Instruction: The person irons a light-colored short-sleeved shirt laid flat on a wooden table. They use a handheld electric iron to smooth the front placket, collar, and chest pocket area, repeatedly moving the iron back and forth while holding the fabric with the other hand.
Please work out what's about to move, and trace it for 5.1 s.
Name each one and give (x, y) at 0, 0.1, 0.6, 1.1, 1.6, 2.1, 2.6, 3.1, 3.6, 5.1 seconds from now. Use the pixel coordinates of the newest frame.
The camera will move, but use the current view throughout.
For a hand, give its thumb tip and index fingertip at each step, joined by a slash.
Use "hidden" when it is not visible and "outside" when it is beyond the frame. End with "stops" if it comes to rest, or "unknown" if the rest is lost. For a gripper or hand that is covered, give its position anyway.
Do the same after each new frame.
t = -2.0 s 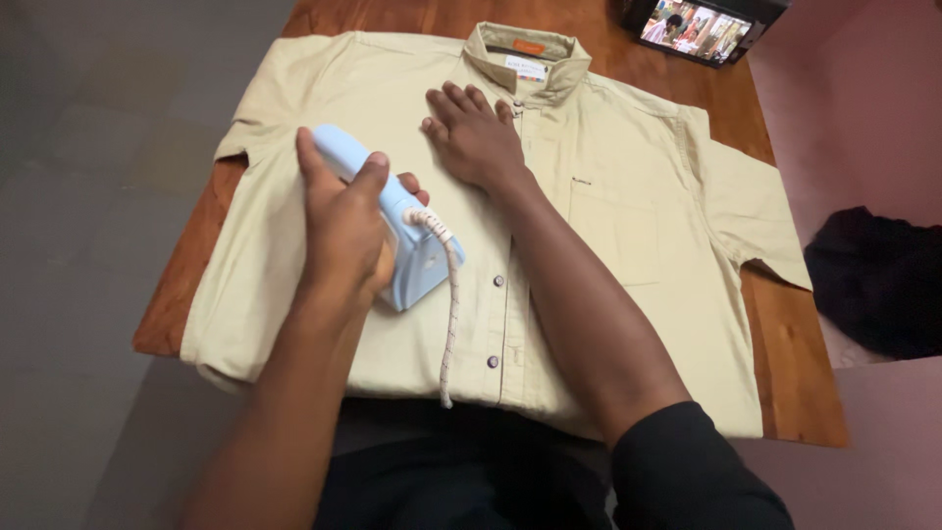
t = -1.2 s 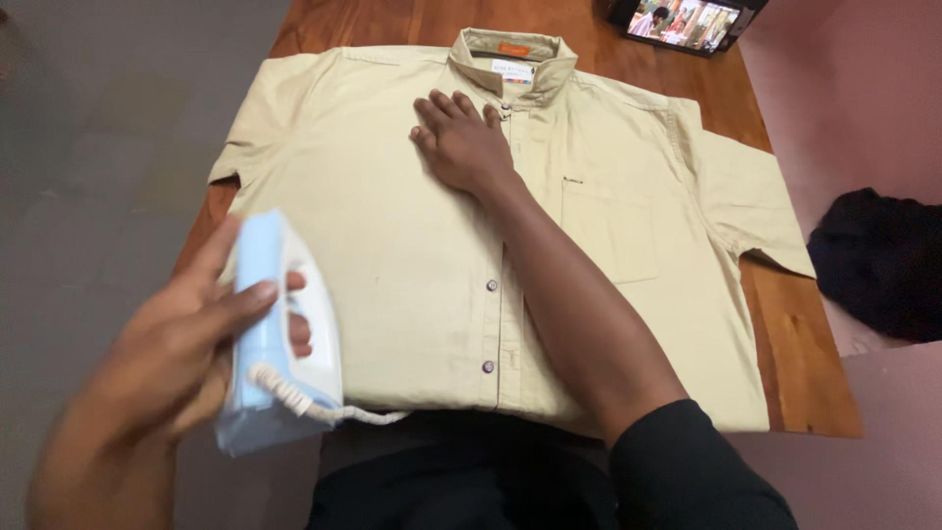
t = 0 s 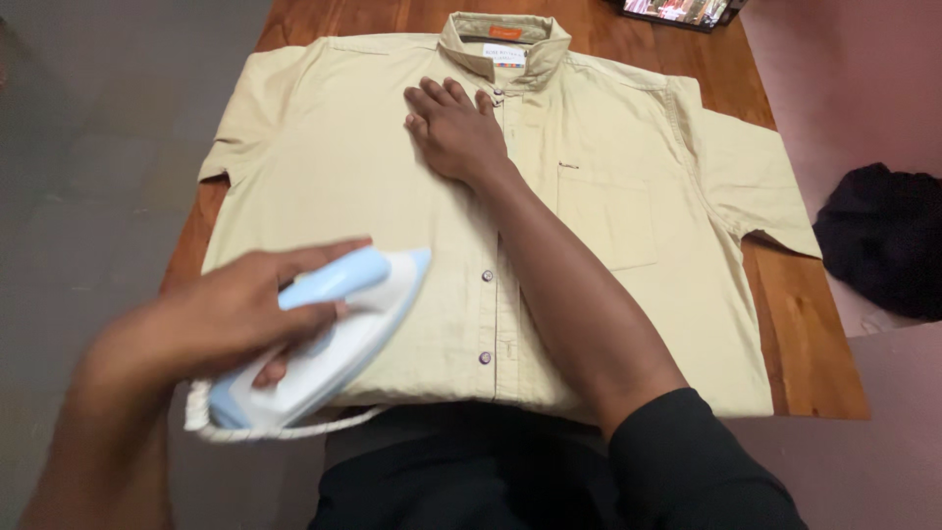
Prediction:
light blue and white electric iron: (321, 342) (322, 359) (425, 224) (437, 229) (437, 154) (439, 260) (436, 325) (418, 221) (407, 246) (359, 238)
left hand: (342, 323)/(363, 252) (357, 344)/(385, 276) (436, 156)/(436, 133) (390, 117)/(379, 88) (388, 119)/(389, 88) (395, 124)/(397, 76) (397, 120)/(401, 90) (375, 79)/(383, 66) (408, 126)/(422, 159) (382, 193)/(364, 165)
right hand: (414, 121)/(413, 91) (412, 124)/(413, 90) (457, 52)/(454, 64) (410, 152)/(415, 150) (423, 77)/(429, 74) (422, 185)/(423, 181) (416, 247)/(415, 246) (434, 80)/(439, 86) (441, 133)/(448, 109) (437, 136)/(443, 112)

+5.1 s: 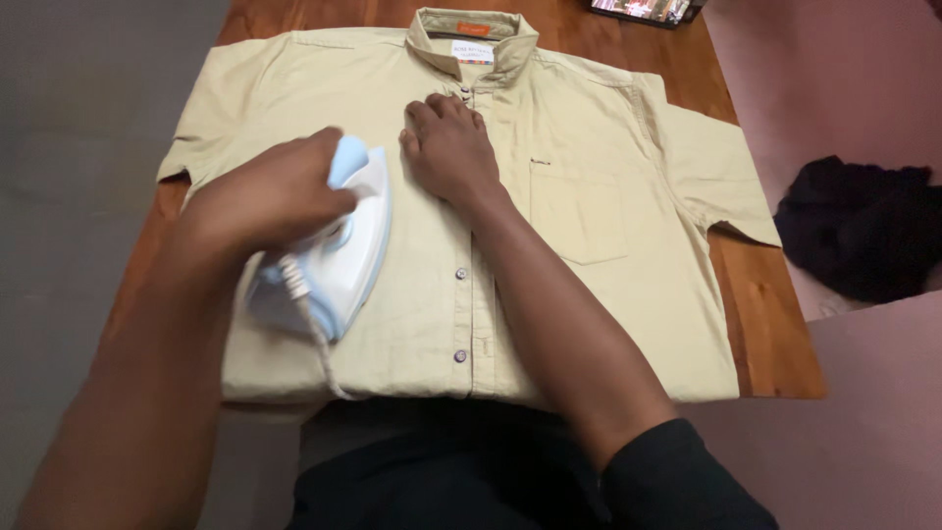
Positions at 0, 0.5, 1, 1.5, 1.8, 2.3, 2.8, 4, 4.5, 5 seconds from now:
light blue and white electric iron: (327, 243) (337, 368) (305, 299) (292, 258) (285, 152) (287, 118) (287, 118) (400, 112) (399, 99) (396, 145)
left hand: (348, 196)/(329, 167) (346, 364)/(411, 277) (323, 261)/(295, 187) (301, 202)/(268, 144) (296, 87)/(278, 69) (252, 220)/(231, 250) (341, 209)/(266, 157) (312, 78)/(300, 48) (307, 80)/(301, 46) (350, 85)/(358, 57)
right hand: (406, 135)/(412, 110) (406, 133)/(411, 109) (406, 136)/(415, 114) (369, 154)/(389, 111) (369, 152)/(386, 109) (368, 151)/(385, 109) (367, 152)/(385, 109) (390, 48)/(403, 53) (381, 20)/(383, 14) (389, 77)/(411, 84)

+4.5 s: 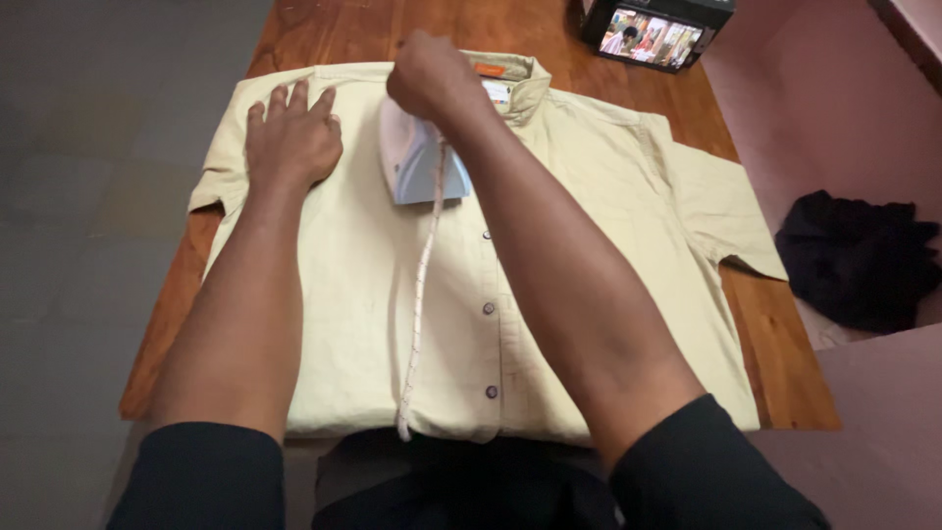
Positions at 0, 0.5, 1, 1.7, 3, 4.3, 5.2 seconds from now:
light blue and white electric iron: (422, 140) (426, 186) (416, 198) (407, 293) (387, 336) (367, 386) (381, 363)
left hand: (331, 118)/(327, 87) (373, 124)/(381, 98) (388, 121)/(388, 97) (453, 235)/(428, 216) (438, 284)/(431, 245) (411, 381)/(428, 321) (402, 300)/(394, 243)
right hand: (407, 66)/(407, 60) (417, 120)/(436, 127) (431, 88)/(459, 138) (486, 157)/(486, 129) (495, 162)/(483, 121) (494, 157)/(484, 122) (428, 177)/(456, 143)

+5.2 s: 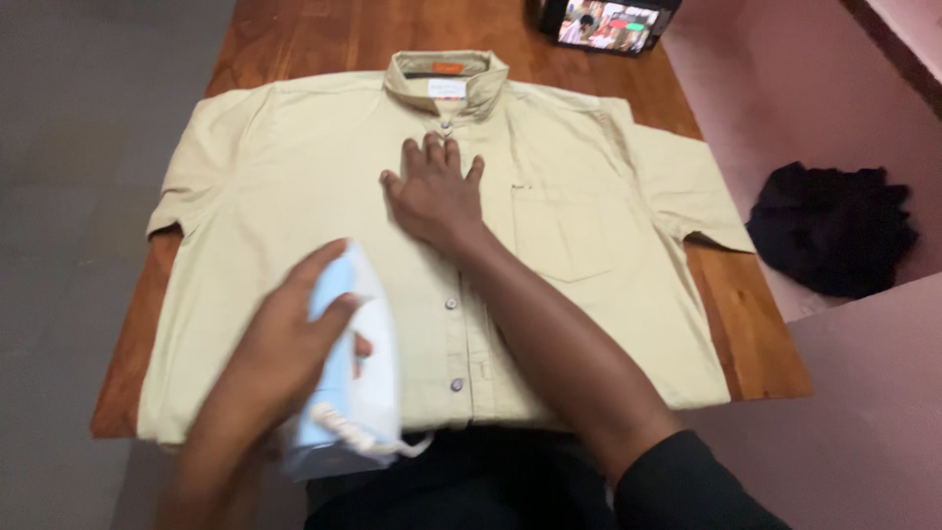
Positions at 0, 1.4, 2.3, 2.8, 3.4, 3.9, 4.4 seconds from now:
light blue and white electric iron: (346, 365) (342, 184) (378, 209) (377, 194) (384, 196) (375, 281) (533, 402)
left hand: (359, 301)/(350, 245) (274, 122)/(283, 105) (335, 141)/(330, 130) (340, 142)/(327, 128) (351, 151)/(357, 127) (353, 150)/(359, 127) (393, 154)/(405, 114)
right hand: (387, 176)/(414, 140) (361, 116)/(374, 97) (343, 144)/(380, 102) (346, 134)/(378, 136) (359, 126)/(394, 140) (336, 206)/(363, 169) (509, 348)/(511, 278)

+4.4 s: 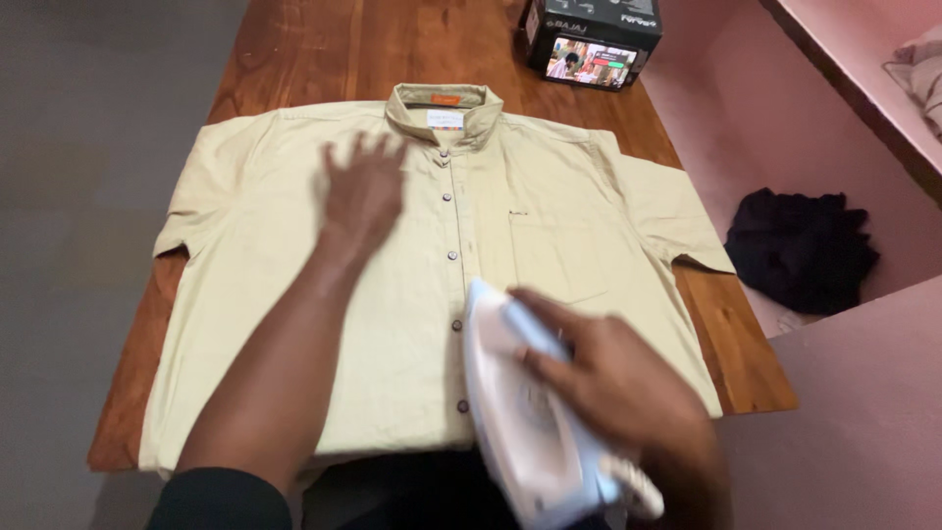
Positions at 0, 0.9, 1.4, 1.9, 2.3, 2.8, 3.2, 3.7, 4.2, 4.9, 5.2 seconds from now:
light blue and white electric iron: (537, 405) (516, 309) (561, 343) (686, 361) (672, 316) (614, 197) (593, 172) (600, 183) (599, 173) (577, 157) (571, 170)
left hand: (395, 173)/(407, 136) (470, 184)/(462, 163) (499, 312)/(485, 261) (499, 333)/(494, 279) (630, 382)/(601, 313) (627, 383)/(598, 308) (613, 330)/(592, 266) (514, 177)/(508, 143) (512, 174)/(493, 134) (503, 172)/(488, 134) (504, 171)/(487, 134)
right hand: (516, 352)/(514, 288) (501, 248)/(501, 203) (552, 283)/(576, 242) (691, 312)/(700, 290) (673, 258)/(682, 234) (600, 148)/(611, 123) (582, 121)/(590, 103) (594, 134)/(598, 118) (577, 124)/(594, 117) (556, 122)/(586, 99) (554, 149)/(568, 132)

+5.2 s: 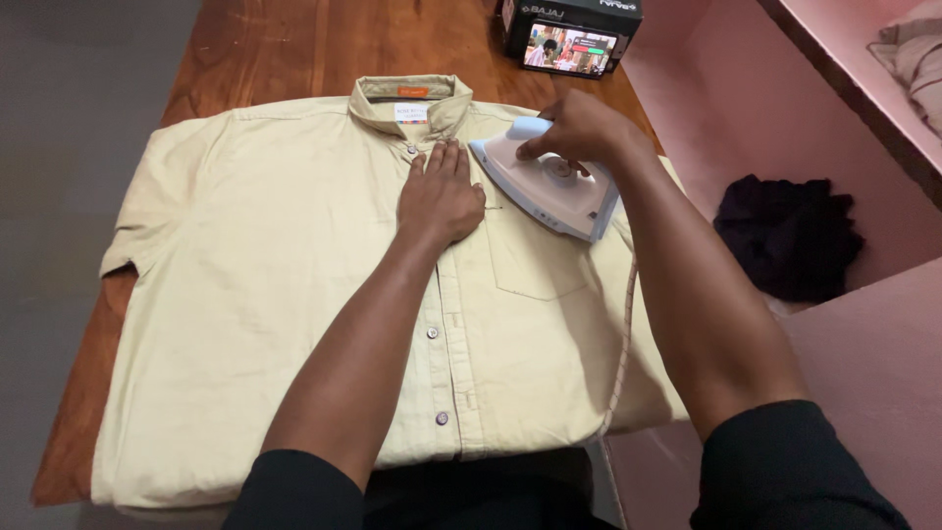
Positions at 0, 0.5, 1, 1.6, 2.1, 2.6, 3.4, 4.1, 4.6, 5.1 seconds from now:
light blue and white electric iron: (548, 180) (548, 170) (527, 164) (567, 186) (586, 230) (561, 173) (603, 239) (584, 286) (500, 262) (538, 335)
left hand: (478, 183)/(459, 144) (454, 173)/(453, 156) (446, 182)/(445, 148) (470, 161)/(472, 140) (504, 197)/(502, 167) (507, 200)/(504, 167) unknown
right hand: (528, 159)/(543, 140) (522, 142)/(551, 123) (502, 129)/(525, 104) (542, 140)/(570, 143) (567, 174)/(578, 165) (545, 122)/(570, 125) (586, 187)/(599, 177) (563, 232)/(572, 206) (469, 201)/(478, 183) (514, 274)/(514, 241)

